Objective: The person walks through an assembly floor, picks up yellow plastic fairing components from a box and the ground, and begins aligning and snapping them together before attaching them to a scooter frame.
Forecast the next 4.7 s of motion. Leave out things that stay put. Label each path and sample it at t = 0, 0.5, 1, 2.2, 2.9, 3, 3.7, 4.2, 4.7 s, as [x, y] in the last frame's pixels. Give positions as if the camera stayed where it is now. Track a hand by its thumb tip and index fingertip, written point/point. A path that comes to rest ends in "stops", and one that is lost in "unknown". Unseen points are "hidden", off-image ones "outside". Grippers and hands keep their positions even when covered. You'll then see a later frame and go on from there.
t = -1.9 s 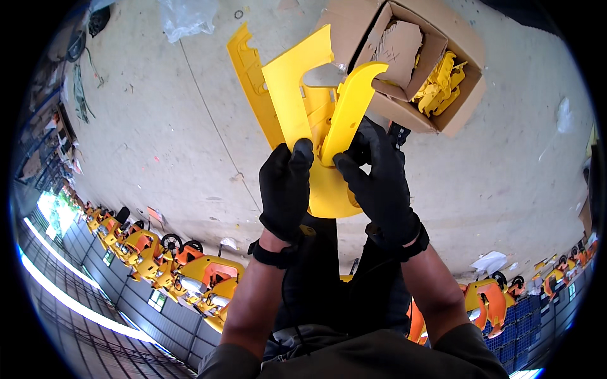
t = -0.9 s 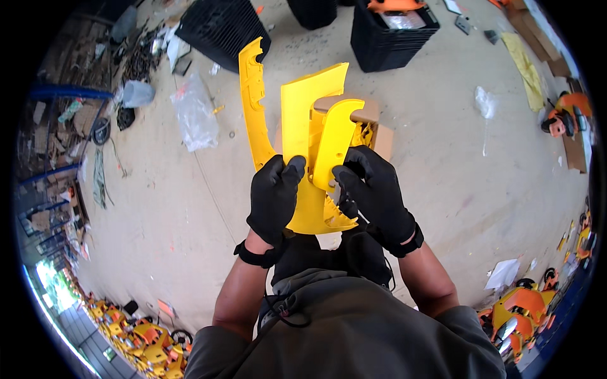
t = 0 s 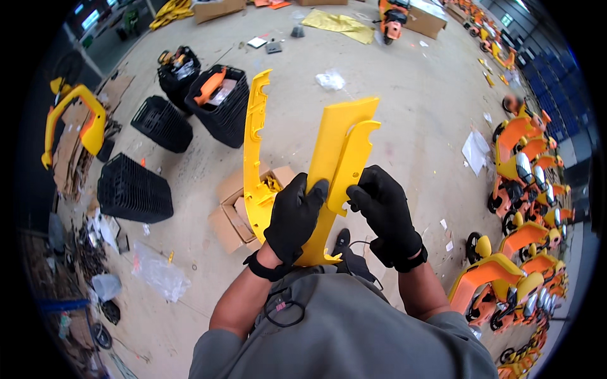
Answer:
large yellow U-shaped fairing: [313, 185] [434, 161] [462, 149] [471, 78] [487, 71] [486, 68] [476, 49] [474, 44] [476, 43]
small yellow notched trim panel: [351, 166] [454, 154] [478, 146] [486, 78] [485, 64] [483, 61] [471, 43] [475, 42] [478, 39]
left hand: [326, 186]/[317, 195] [444, 180]/[439, 167] [466, 162]/[464, 158] [477, 88]/[476, 88] [479, 68]/[477, 69] [477, 62]/[475, 65] [466, 36]/[467, 40] [475, 38]/[474, 41] [477, 40]/[475, 41]
right hand: [352, 191]/[353, 183] [452, 178]/[454, 177] [476, 162]/[482, 158] [487, 76]/[486, 78] [482, 63]/[487, 63] [481, 60]/[484, 61] [475, 50]/[476, 50] [477, 48]/[476, 48] [481, 45]/[479, 44]

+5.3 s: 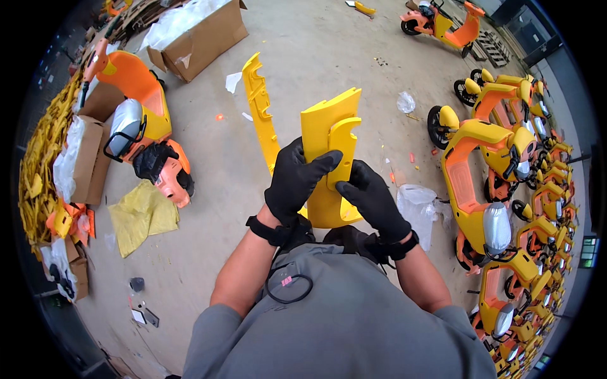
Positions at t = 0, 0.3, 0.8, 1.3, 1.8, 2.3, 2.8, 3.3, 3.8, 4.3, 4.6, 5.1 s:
large yellow U-shaped fairing: [315, 166] [319, 107] [327, 29] outside outside outside outside outside outside outside outside outside
small yellow notched trim panel: [342, 152] [344, 99] [346, 25] outside outside outside outside outside outside outside outside outside
left hand: [337, 155]/[335, 144] [341, 104]/[339, 96] [342, 29]/[341, 29] outside outside outside outside outside outside outside outside outside
right hand: [343, 185]/[340, 166] [350, 100]/[356, 86] [348, 26]/[354, 21] outside outside outside outside outside outside outside outside outside

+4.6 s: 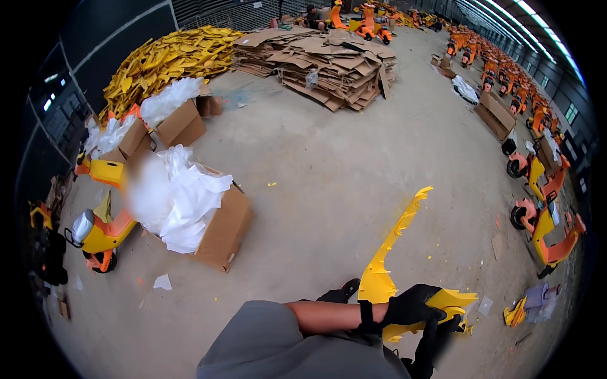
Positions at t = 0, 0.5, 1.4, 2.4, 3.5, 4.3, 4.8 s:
large yellow U-shaped fairing: [394, 294] [453, 227] [534, 210] [554, 208] [567, 232] stops
small yellow notched trim panel: [448, 313] [488, 253] [538, 223] [555, 217] [567, 233] [573, 236] [569, 232]
left hand: [441, 317]/[448, 304] [484, 251]/[484, 240] [541, 219]/[540, 219] [560, 211]/[560, 211] [568, 234]/[567, 237] stops
right hand: [434, 316]/[450, 308] [474, 255]/[479, 249] [532, 223]/[535, 222] [550, 220]/[550, 220] [564, 241]/[565, 244] [573, 235]/[575, 237] [559, 280]/[557, 281]

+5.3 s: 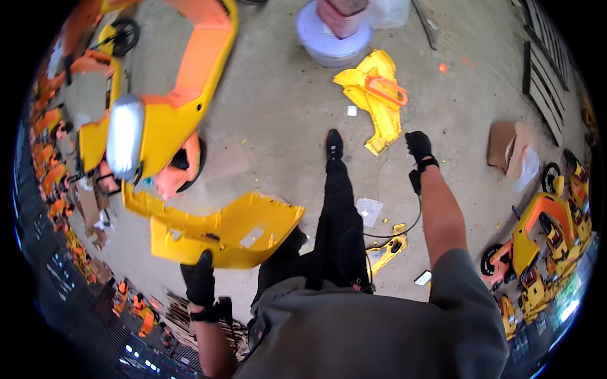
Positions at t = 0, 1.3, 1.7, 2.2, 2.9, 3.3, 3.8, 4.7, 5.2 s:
large yellow U-shaped fairing: [223, 235] [244, 221] [203, 304] [200, 351] [153, 332] [115, 298] [86, 268] [59, 227] [52, 203]
small yellow notched trim panel: [194, 243] [212, 250] [200, 317] [196, 348] [154, 337] [113, 298] [86, 268] [59, 225] [51, 201]
orange oval plastic frame: [385, 91] [366, 108] [167, 238] [135, 308] [109, 296] [94, 254] [80, 205] [87, 142] [82, 150]
left hand: [206, 253]/[202, 238] [221, 257]/[222, 247] [211, 322]/[204, 311] [200, 350]/[196, 345] [152, 335]/[153, 331] [115, 299]/[114, 295] [87, 270]/[87, 265] [59, 226]/[59, 222] [52, 205]/[52, 199]
right hand: [405, 134]/[407, 141] [365, 124]/[370, 124] [180, 224]/[176, 219] [129, 311]/[131, 302] [110, 296]/[109, 290] [95, 251]/[96, 249] [83, 201]/[84, 199] [92, 136]/[93, 135] [88, 144]/[89, 143]

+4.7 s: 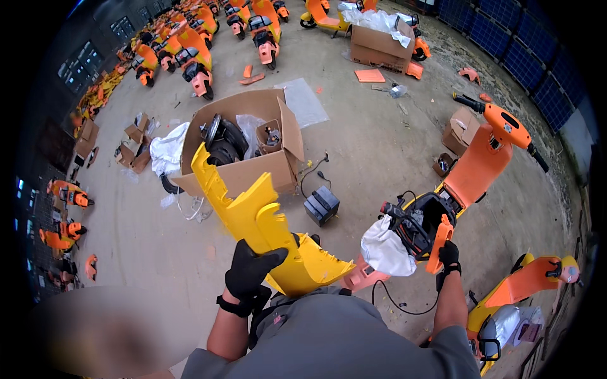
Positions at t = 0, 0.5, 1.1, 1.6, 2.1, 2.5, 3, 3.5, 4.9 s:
large yellow U-shaped fairing: [266, 237] [307, 145] [366, 129] [401, 112] [411, 109] [411, 96] [413, 93] [421, 90] [438, 66]
small yellow notched trim panel: [275, 232] [335, 157] [359, 110] [402, 83] [416, 95] [419, 107] [431, 101] [437, 98] [450, 75]
orange oval plastic frame: [440, 244] [442, 247] [428, 238] stops
left hand: [286, 252]/[290, 234] [324, 165]/[331, 155] [361, 126]/[364, 121] [403, 93]/[402, 96] [413, 100]/[414, 105] [412, 105]/[416, 108] [422, 101]/[425, 105] [428, 99]/[432, 102] [441, 67]/[446, 73]
right hand: [445, 249]/[446, 248] [448, 258]/[448, 257] [424, 246]/[428, 243] [442, 254]/[444, 250] [429, 269]/[430, 270] [421, 126]/[428, 129] [424, 97]/[435, 100] [432, 94]/[441, 98] [444, 75]/[451, 79]

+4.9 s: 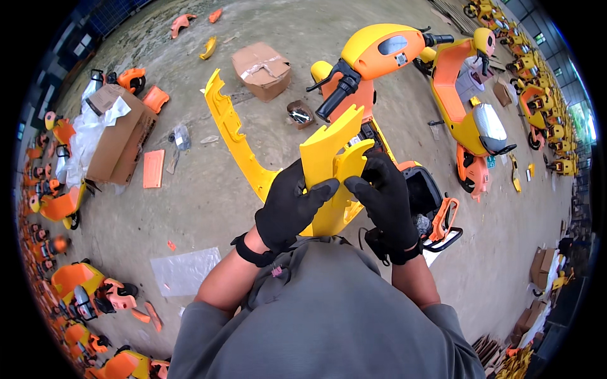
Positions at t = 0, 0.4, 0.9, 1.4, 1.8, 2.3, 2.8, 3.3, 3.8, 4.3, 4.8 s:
large yellow U-shaped fairing: [313, 180] [312, 174] [314, 178] [317, 180] [312, 182] [314, 175] [316, 170] [288, 171] [293, 172] [307, 174] [280, 172]
small yellow notched trim panel: [350, 166] [342, 165] [347, 166] [349, 177] [344, 175] [348, 178] [343, 168] [301, 148] [272, 154] [259, 159] [283, 149]
left hand: [334, 186]/[333, 168] [329, 179]/[327, 161] [335, 194]/[336, 163] [338, 196]/[335, 169] [336, 197]/[332, 169] [334, 198]/[329, 165] [329, 190]/[327, 163] [295, 161]/[293, 143] [256, 154]/[260, 131] [272, 159]/[254, 131] [280, 153]/[279, 132]
right hand: [348, 184]/[355, 165] [347, 176]/[357, 160] [352, 177]/[364, 138] [344, 186]/[343, 160] [333, 192]/[338, 175] [334, 193]/[342, 176] [329, 182]/[339, 161] [317, 193]/[317, 175] [289, 200]/[304, 186] [283, 201]/[299, 195] [298, 190]/[305, 162]

